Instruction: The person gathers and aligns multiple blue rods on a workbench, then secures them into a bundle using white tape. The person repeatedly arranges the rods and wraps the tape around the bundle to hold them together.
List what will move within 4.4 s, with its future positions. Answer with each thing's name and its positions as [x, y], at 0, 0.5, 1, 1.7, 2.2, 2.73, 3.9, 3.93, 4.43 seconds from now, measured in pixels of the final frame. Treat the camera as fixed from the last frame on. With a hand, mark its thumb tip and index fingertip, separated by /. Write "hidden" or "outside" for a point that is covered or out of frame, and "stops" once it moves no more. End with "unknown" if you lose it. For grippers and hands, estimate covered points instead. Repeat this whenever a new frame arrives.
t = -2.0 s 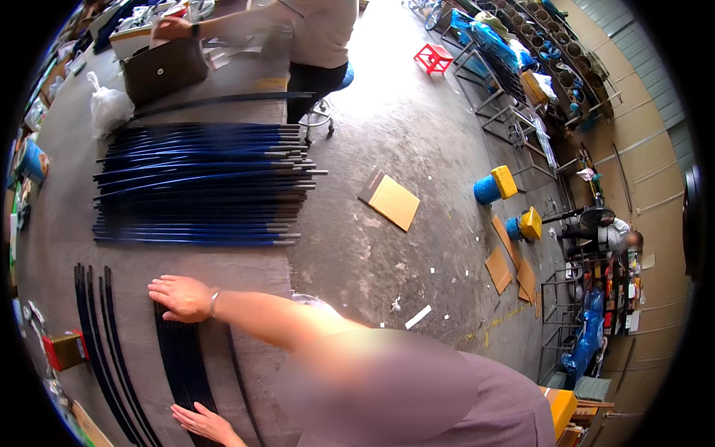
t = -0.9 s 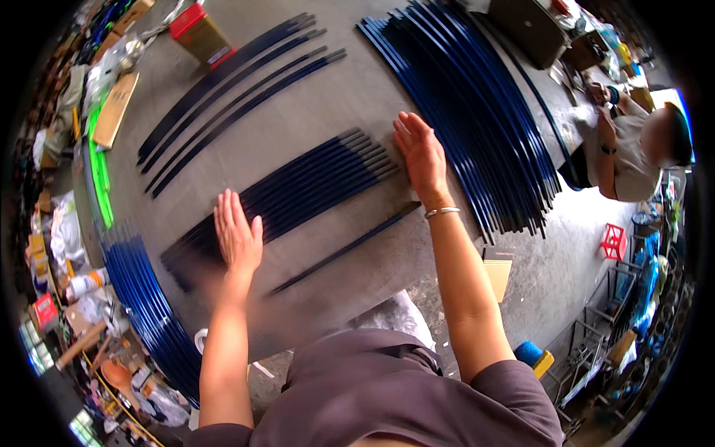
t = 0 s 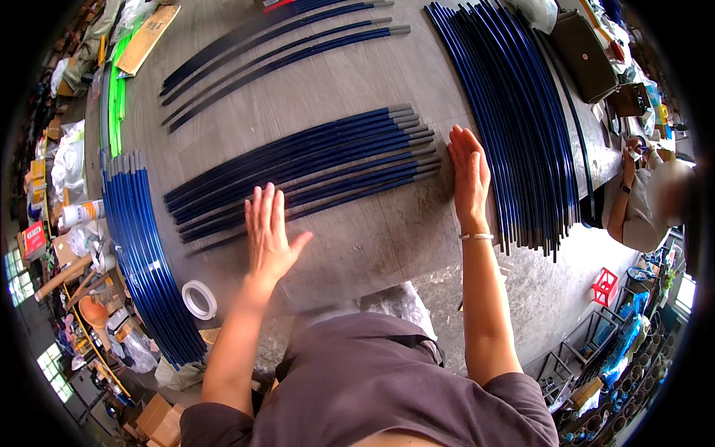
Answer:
row of blue rods: [302, 165] [300, 167] [298, 166] [294, 173] [292, 178] hidden [286, 174] stops
right hand: [475, 152]/[463, 129] [449, 125]/[440, 104] [446, 133]/[448, 110] [444, 223]/[453, 193] [445, 223]/[451, 194] [445, 223]/[451, 194] [324, 211]/[324, 169] [325, 211]/[323, 168] [428, 220]/[440, 189]

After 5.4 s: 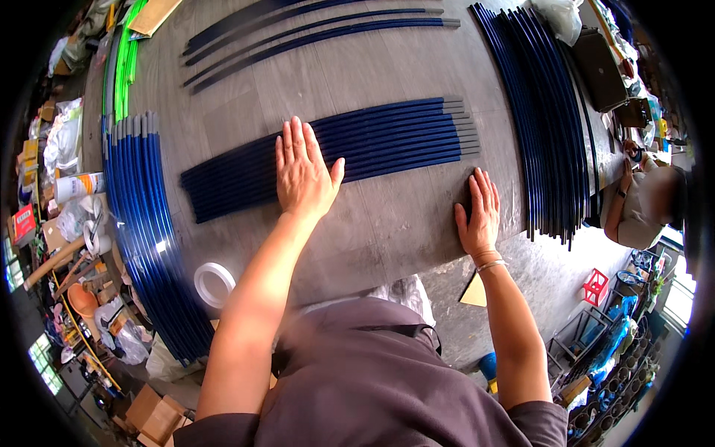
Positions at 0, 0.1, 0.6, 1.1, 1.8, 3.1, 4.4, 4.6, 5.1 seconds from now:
row of blue rods: [328, 149] [329, 149] [329, 150] [328, 149] [329, 149] [331, 144] hidden hidden [339, 136]
right hand: [460, 206]/[473, 177] [454, 202]/[470, 172] [348, 194]/[365, 146] [354, 185]/[375, 140] [473, 207]/[493, 181] [475, 209]/[488, 183] [458, 212]/[475, 186] [457, 212]/[475, 185] [468, 215]/[483, 188]

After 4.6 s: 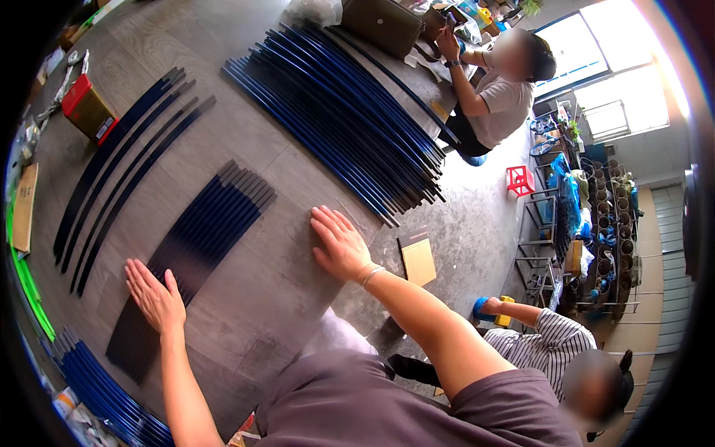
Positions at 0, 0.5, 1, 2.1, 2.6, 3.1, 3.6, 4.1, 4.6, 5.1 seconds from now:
row of blue rods: hidden [188, 262] [187, 277] hidden [185, 284] stops
right hand: [316, 251]/[313, 220] [327, 246]/[321, 217] [330, 237]/[323, 210] [330, 239]/[323, 211] [236, 266]/[220, 228] [234, 262]/[223, 226] [268, 293]/[246, 271] [321, 250]/[307, 231] [322, 250]/[307, 229] [299, 261]/[286, 241]

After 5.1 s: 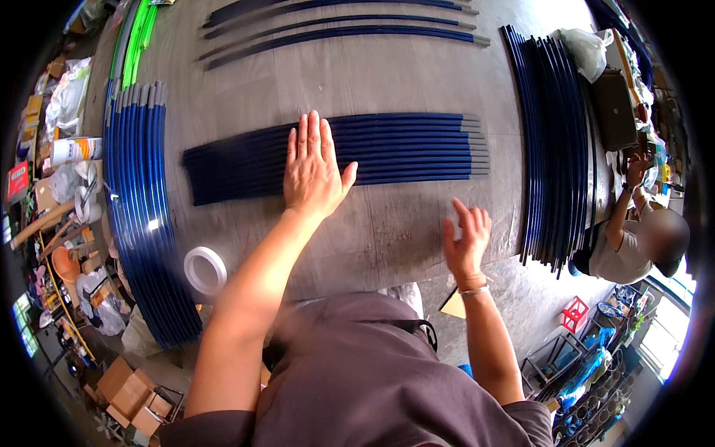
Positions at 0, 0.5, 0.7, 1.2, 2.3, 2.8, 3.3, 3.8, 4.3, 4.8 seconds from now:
right hand: [446, 222]/[454, 198] [389, 198]/[397, 162] [373, 198]/[381, 162] [416, 197]/[440, 164] [400, 168]/[416, 139] [404, 203]/[410, 180] [457, 141]/[455, 141] [454, 136]/[453, 130] [435, 260]/[438, 235] [435, 263]/[438, 235]

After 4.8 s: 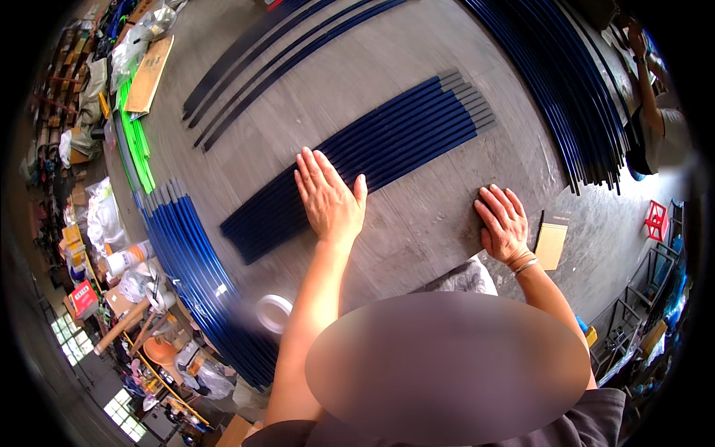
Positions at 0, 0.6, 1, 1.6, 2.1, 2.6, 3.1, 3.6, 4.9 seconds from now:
single blue rod: hidden hidden hidden hidden hidden hidden [348, 168] [355, 167] [279, 161]
right hand: [487, 230]/[477, 201] [487, 230]/[478, 202] [489, 228]/[478, 200] [488, 221]/[480, 196] [488, 221]/[481, 197] [487, 140]/[487, 126] [475, 87]/[480, 87] [480, 85]/[481, 88] [487, 151]/[470, 154]

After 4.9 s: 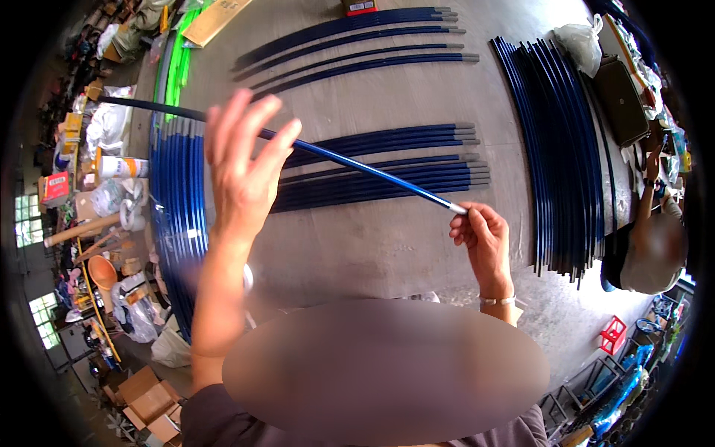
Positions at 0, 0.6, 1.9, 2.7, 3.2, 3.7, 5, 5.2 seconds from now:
row of blue rods: [352, 168] [352, 168] [352, 168] [352, 168] [352, 168] [347, 171] [348, 177] [370, 172]
single blue rod: [299, 144] [233, 117] [252, 128] [334, 225] [331, 178] hidden hidden hidden
left hand: [283, 146]/[285, 124] [328, 197]/[311, 171] [320, 201]/[306, 192] [243, 222]/[246, 209] [274, 192]/[274, 179] [237, 189]/[226, 172] [218, 206]/[211, 185] unknown
right hand: [472, 208]/[457, 205] [382, 238]/[368, 234] [366, 252]/[351, 253] [489, 236]/[487, 224] [479, 241]/[479, 229] [431, 212]/[433, 182] [423, 169]/[434, 133] [421, 162]/[432, 126]

